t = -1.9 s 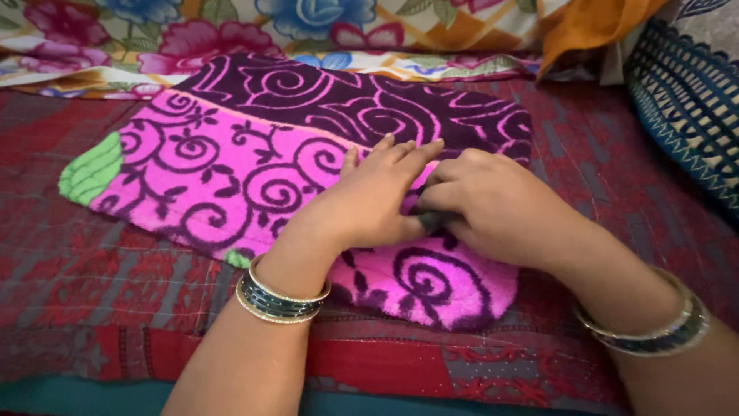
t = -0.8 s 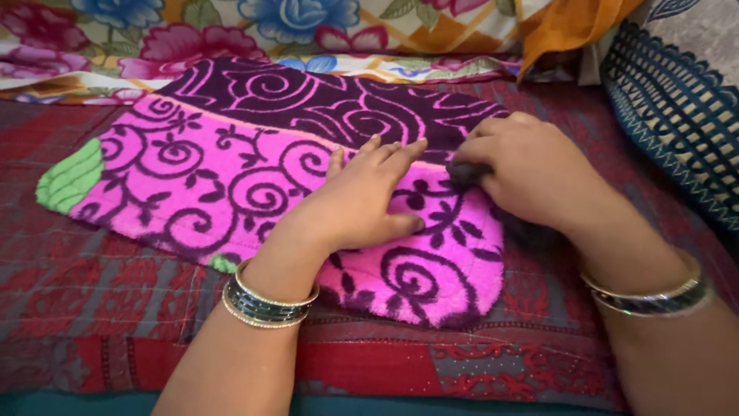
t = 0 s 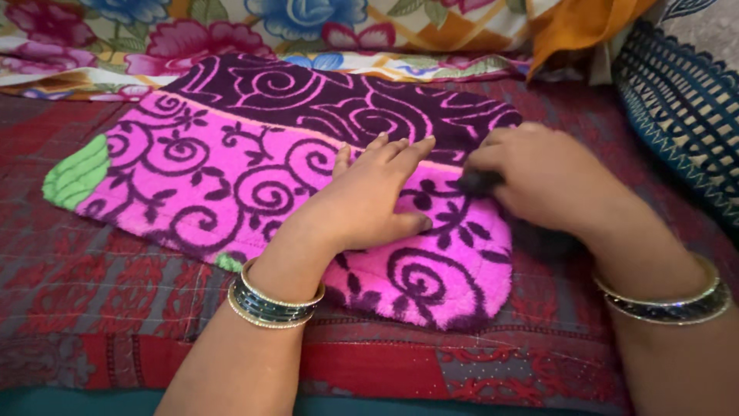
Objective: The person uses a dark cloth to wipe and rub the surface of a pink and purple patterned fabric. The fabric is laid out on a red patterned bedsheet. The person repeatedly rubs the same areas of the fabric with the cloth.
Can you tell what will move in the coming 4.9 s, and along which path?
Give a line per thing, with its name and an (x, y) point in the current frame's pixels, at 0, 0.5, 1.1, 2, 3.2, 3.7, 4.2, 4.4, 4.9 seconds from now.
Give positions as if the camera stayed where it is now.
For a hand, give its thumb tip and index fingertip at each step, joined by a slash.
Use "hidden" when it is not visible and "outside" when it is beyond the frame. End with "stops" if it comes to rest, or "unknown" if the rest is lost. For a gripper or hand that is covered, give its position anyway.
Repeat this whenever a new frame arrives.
dark cloth: (514, 214) (531, 216) (530, 234) (504, 218) (537, 201) (548, 192) (569, 158) (562, 188) (571, 195)
pink and purple patterned fabric: (297, 179) (297, 179) (297, 179) (297, 179) (297, 179) (323, 186) (311, 197) (314, 199) (307, 196)
left hand: (424, 227)/(428, 139) (430, 228)/(429, 138) (430, 226)/(429, 136) (424, 225)/(422, 141) (441, 374)/(441, 274) (397, 355)/(428, 306) (336, 343)/(355, 307) (373, 351)/(370, 307) (453, 197)/(458, 159)
right hand: (494, 189)/(465, 169) (509, 192)/(481, 171) (527, 227)/(480, 215) (504, 218)/(461, 205) (504, 175)/(486, 151) (525, 157)/(509, 129) (548, 124)/(540, 98) (529, 166)/(509, 146) (544, 171)/(520, 149)

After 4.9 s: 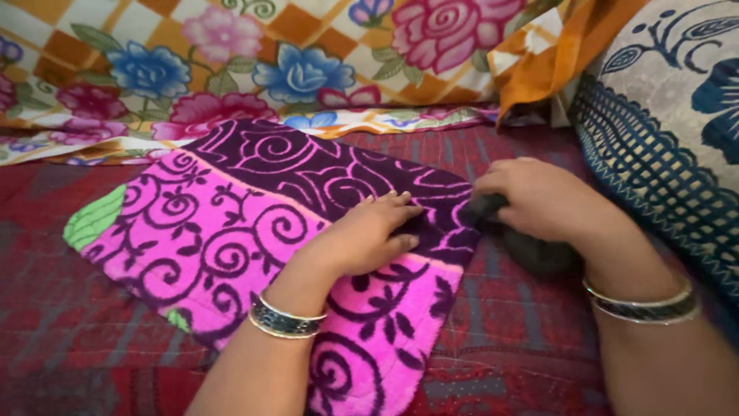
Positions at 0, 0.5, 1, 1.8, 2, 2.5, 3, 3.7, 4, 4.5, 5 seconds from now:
dark cloth: (522, 240) (502, 241) (452, 238) (470, 226) (468, 232) (488, 231) (501, 229) (502, 247) (502, 229) (502, 236) (504, 238)
left hand: (413, 243)/(420, 206) (415, 243)/(419, 204) (413, 247)/(402, 191) stops
right hand: (496, 218)/(474, 197) (483, 219)/(455, 209) (452, 237)/(431, 225) (456, 211)/(440, 193) (449, 223)/(434, 206) (466, 210)/(450, 192) (479, 208)/(467, 189) (475, 220)/(458, 194) (481, 201)/(467, 175) (480, 212)/(456, 187) (483, 214)/(459, 194)

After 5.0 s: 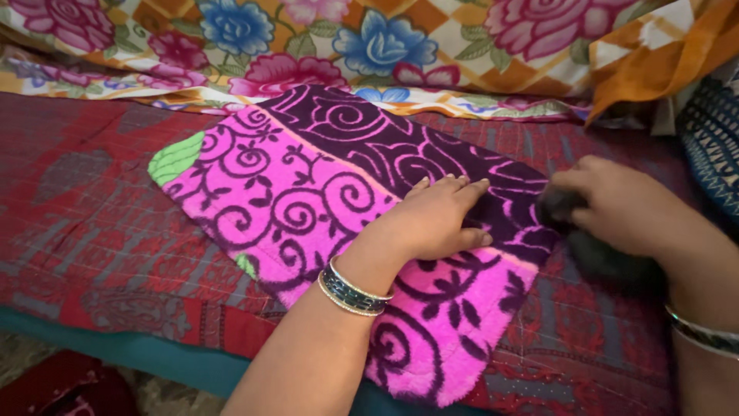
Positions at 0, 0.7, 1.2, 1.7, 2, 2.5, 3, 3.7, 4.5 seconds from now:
dark cloth: (593, 247) (589, 265) stops
right hand: (572, 218)/(547, 191) (548, 238)/(527, 214) (546, 238)/(526, 216) (548, 237)/(526, 213) stops

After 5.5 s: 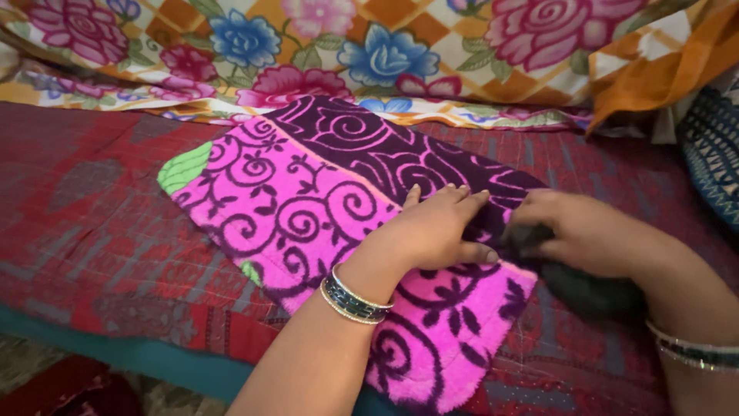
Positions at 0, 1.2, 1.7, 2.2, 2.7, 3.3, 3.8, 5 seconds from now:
dark cloth: (572, 277) (569, 277) (564, 289) (588, 262) (600, 255) (581, 265) (566, 245) (573, 257)
left hand: (492, 263)/(482, 189) (494, 264)/(484, 191) (491, 263)/(486, 190) (493, 264)/(484, 191) (497, 264)/(488, 191) (466, 173)/(414, 93) (263, 108)/(137, 112) (421, 168)/(369, 109)
right hand: (533, 254)/(510, 232) (543, 251)/(520, 232) (533, 263)/(513, 247) (563, 234)/(542, 209) (579, 221)/(561, 195) (547, 238)/(532, 210) (539, 231)/(531, 209) (542, 236)/(535, 212)

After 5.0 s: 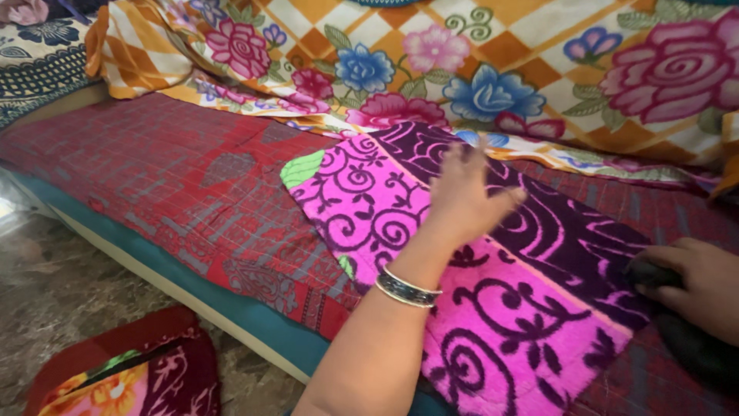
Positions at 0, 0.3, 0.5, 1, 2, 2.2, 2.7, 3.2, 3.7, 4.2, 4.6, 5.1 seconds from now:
dark cloth: (681, 321) (683, 325) (687, 327) (683, 330) (670, 319) (637, 313) (678, 332) (692, 331) (696, 333) (686, 336) (721, 345) (705, 356)
left hand: (522, 196)/(477, 134) (556, 301)/(563, 230) (555, 298)/(558, 230) (557, 299)/(556, 224) (560, 297)/(558, 220) (563, 301)/(565, 221) (566, 301)/(573, 223) (568, 299)/(577, 220) (571, 295)/(586, 220) (573, 290)/(593, 221) (550, 279)/(591, 222) (551, 280)/(588, 226)
right hand: (643, 291)/(637, 263) (646, 293)/(639, 267) (647, 294)/(637, 269) (652, 293)/(630, 264) (636, 289)/(611, 261) (618, 297)/(597, 272) (638, 296)/(613, 269) (653, 286)/(631, 266) (653, 291)/(635, 272) (653, 304)/(630, 281) (680, 306)/(650, 275) (670, 320)/(624, 288)

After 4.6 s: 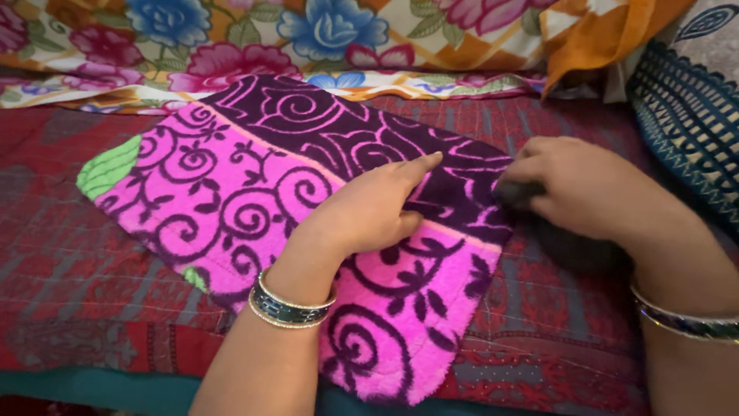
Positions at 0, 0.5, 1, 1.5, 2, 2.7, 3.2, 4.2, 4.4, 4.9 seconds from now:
dark cloth: (557, 233) (546, 248) (549, 257) (547, 246) (555, 229) (538, 226) (486, 235) (485, 230) (517, 231) (486, 225)
left hand: (413, 220)/(437, 151) (415, 221)/(436, 156) (425, 229)/(432, 158) (429, 234)/(429, 161) (428, 233)/(428, 160) (428, 233)/(427, 159) (428, 233)/(430, 161) (428, 235)/(435, 160) (426, 234)/(431, 161) (408, 222)/(432, 160)
right hand: (523, 209)/(496, 188) (517, 225)/(478, 207) (511, 237)/(486, 221) (505, 227)/(481, 208) (524, 200)/(500, 174) (514, 203)/(489, 186) (480, 230)/(459, 213) (473, 227)/(453, 212) (486, 203)/(472, 187) (473, 220)/(455, 205)

